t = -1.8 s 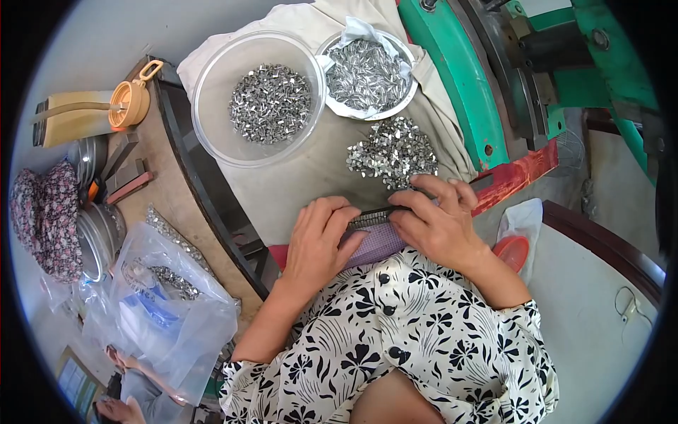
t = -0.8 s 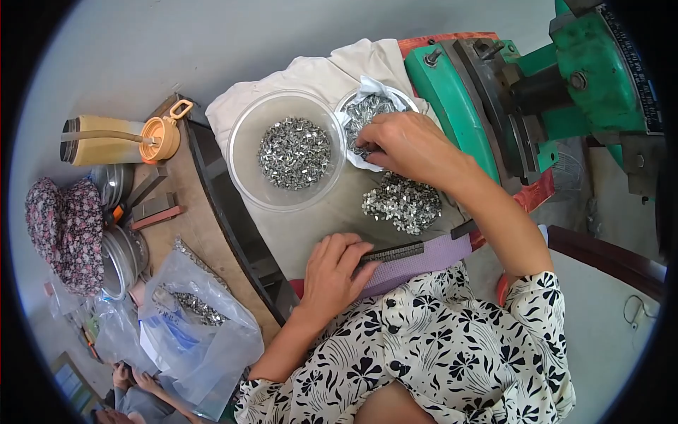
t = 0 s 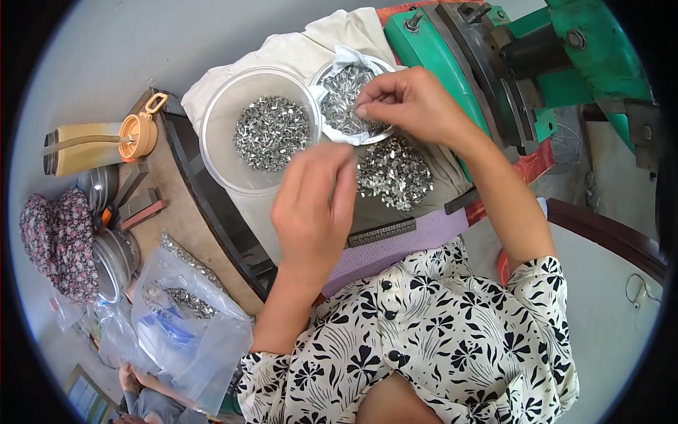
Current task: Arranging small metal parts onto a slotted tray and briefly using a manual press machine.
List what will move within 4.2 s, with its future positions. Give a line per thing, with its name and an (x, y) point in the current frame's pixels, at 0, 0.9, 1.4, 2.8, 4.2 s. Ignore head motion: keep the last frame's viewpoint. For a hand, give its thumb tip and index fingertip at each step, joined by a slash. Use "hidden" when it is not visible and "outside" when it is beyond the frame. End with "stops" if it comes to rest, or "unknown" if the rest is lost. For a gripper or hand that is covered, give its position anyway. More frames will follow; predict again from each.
pinch of thin silver metal pins: (358, 110) (376, 88) (370, 91) (367, 212) (382, 207)
left hand: (349, 166)/(344, 151) (367, 99)/(365, 93) (363, 101)/(362, 94) (351, 255)/(349, 238) (348, 254)/(345, 239)
right hand: (361, 112)/(360, 107) (380, 86)/(366, 92) (375, 91)/(363, 94) (373, 214)/(374, 205) (390, 210)/(391, 202)

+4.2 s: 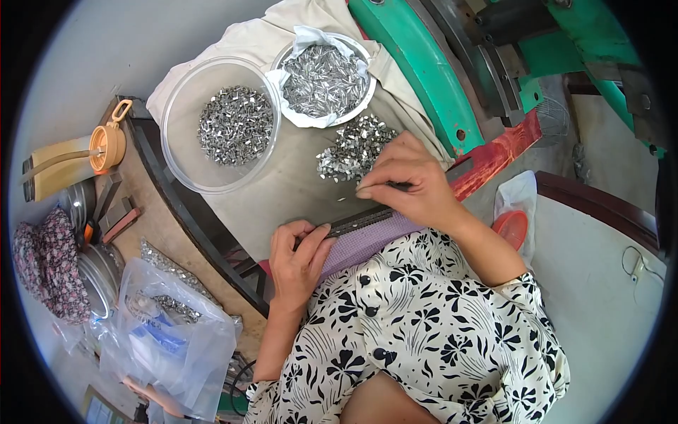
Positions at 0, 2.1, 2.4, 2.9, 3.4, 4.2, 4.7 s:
dark slotted metal tray: (357, 223) (335, 226) (336, 226) (338, 227) (340, 226) (345, 225) (350, 222)
pinch of thin silver metal pins: (358, 191) (325, 222) (328, 222) (335, 220) (346, 217) (362, 211) (371, 197)
right hand: (368, 194)/(367, 185) (335, 226)/(336, 216) (338, 227)/(339, 215) (345, 223)/(348, 214) (353, 221)/(357, 210) (367, 217)/(371, 206) (378, 201)/(381, 191)

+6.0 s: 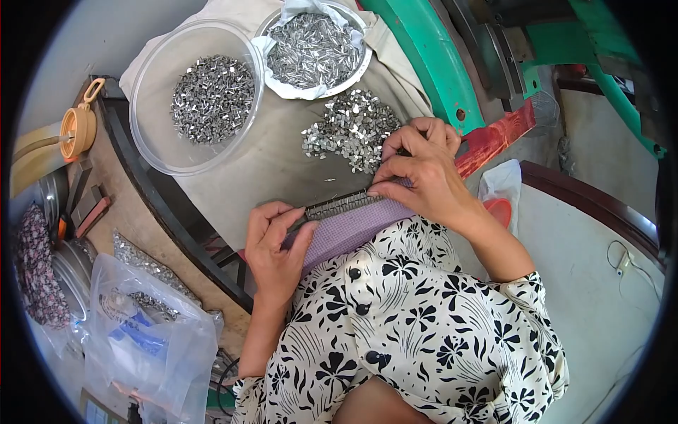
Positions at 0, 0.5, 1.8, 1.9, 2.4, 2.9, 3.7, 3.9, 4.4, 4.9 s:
right hand: (378, 192)/(382, 180) (377, 193)/(382, 182) (359, 192)/(355, 180) (355, 187)/(349, 174) (349, 179)/(351, 172) (338, 199)/(338, 191) (343, 206)/(336, 195) (342, 206)/(335, 197) (330, 195)/(331, 190) (362, 182)/(360, 174)

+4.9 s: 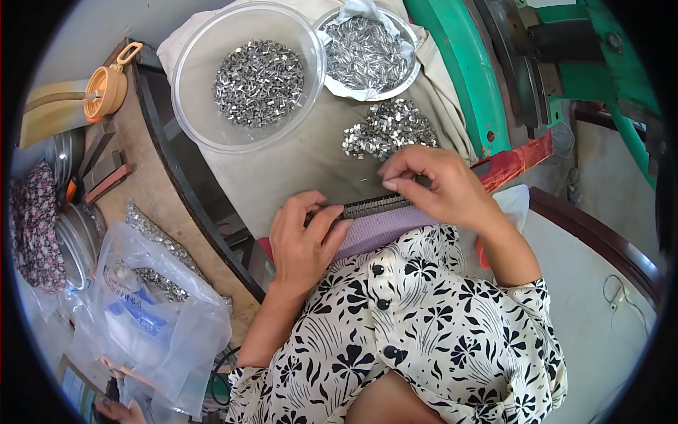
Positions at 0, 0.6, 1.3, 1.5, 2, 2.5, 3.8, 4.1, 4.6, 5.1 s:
dark slotted metal tray: (374, 206) (369, 208) (374, 208) (372, 206) (373, 205) (372, 205) (371, 212) (383, 217) (535, 123) (528, 132)
plain dark flat metal bar: (479, 170) (479, 170) (467, 176) (465, 177) (467, 182) (464, 187) (374, 206) (385, 211) (540, 121) (533, 131)
left hand: (345, 227)/(336, 209) (342, 225)/(336, 208) (340, 226)/(336, 214) (341, 226)/(334, 212) (340, 225)/(331, 210) (337, 225)/(328, 210) (342, 228)/(331, 212) (345, 231)/(346, 215) (516, 97)/(530, 87) (516, 120)/(524, 111)
right hand: (392, 187)/(392, 179) (382, 202)/(387, 194) (481, 176)/(488, 162) (478, 180)/(485, 165) (471, 194)/(476, 176) (463, 200)/(472, 181) (407, 213)/(412, 193) (413, 216)/(418, 200) (538, 154)/(551, 147) (520, 159)/(532, 154)

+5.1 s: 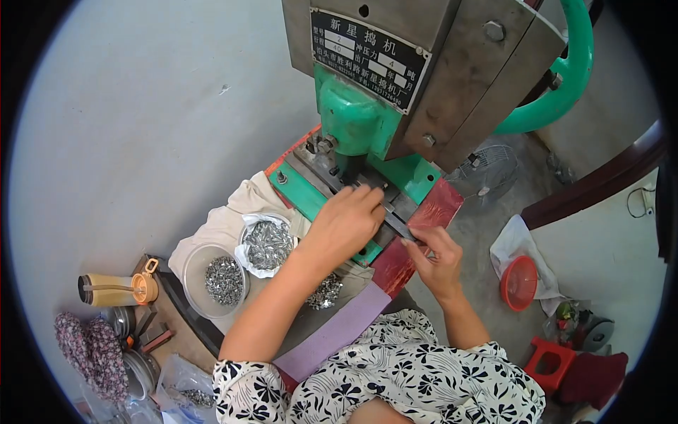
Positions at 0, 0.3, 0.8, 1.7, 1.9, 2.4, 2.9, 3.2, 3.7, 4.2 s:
dark slotted metal tray: (393, 222) (375, 207) (373, 208) (362, 211) (361, 206) (347, 185) (353, 194) (360, 209) (358, 212) (367, 205)
plain dark flat metal bar: (395, 218) (377, 204) (374, 205) (365, 209) (364, 203) (350, 182) (357, 191) (364, 206) (363, 208) (372, 200)
left hand: (371, 226)/(377, 213) (370, 240)/(381, 213) (382, 243)/(355, 202) (382, 234)/(340, 184) (377, 226)/(340, 182) (364, 200)/(327, 161) (369, 210)/(331, 171) (378, 227)/(339, 186) (381, 233)/(340, 185) (390, 227)/(348, 181)
right hand: (405, 242)/(411, 231) (397, 209)/(396, 197) (392, 182)/(393, 178) (590, 91)/(584, 80) (596, 76)/(590, 68) (571, 94)/(570, 85) (593, 66)/(592, 59) (588, 74)/(588, 66) (400, 169)/(402, 174) (416, 177)/(412, 164)

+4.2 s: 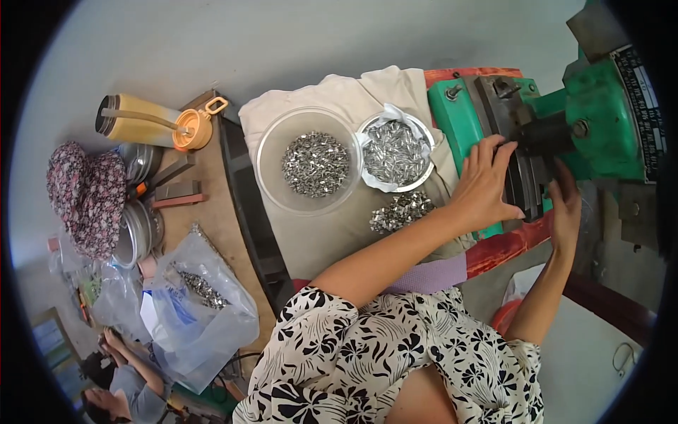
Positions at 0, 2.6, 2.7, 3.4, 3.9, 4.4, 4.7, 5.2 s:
dark slotted metal tray: (516, 182) (387, 279) stops
plain dark flat metal bar: (519, 180) (472, 249) stops
left hand: (512, 215)/(509, 146) (366, 265)/(366, 256) (368, 263)/(369, 254) (380, 234)/(381, 231) (368, 236)/(375, 213) (356, 248)/(358, 236) (363, 246)/(364, 238) (353, 260)/(353, 250)
right hand: (549, 186)/(550, 171) (389, 272)/(391, 265) (390, 273)/(392, 266) (395, 276)/(398, 267) (405, 266)/(408, 259) (395, 273)/(398, 267) (396, 274)/(399, 267) (392, 242)/(394, 237)

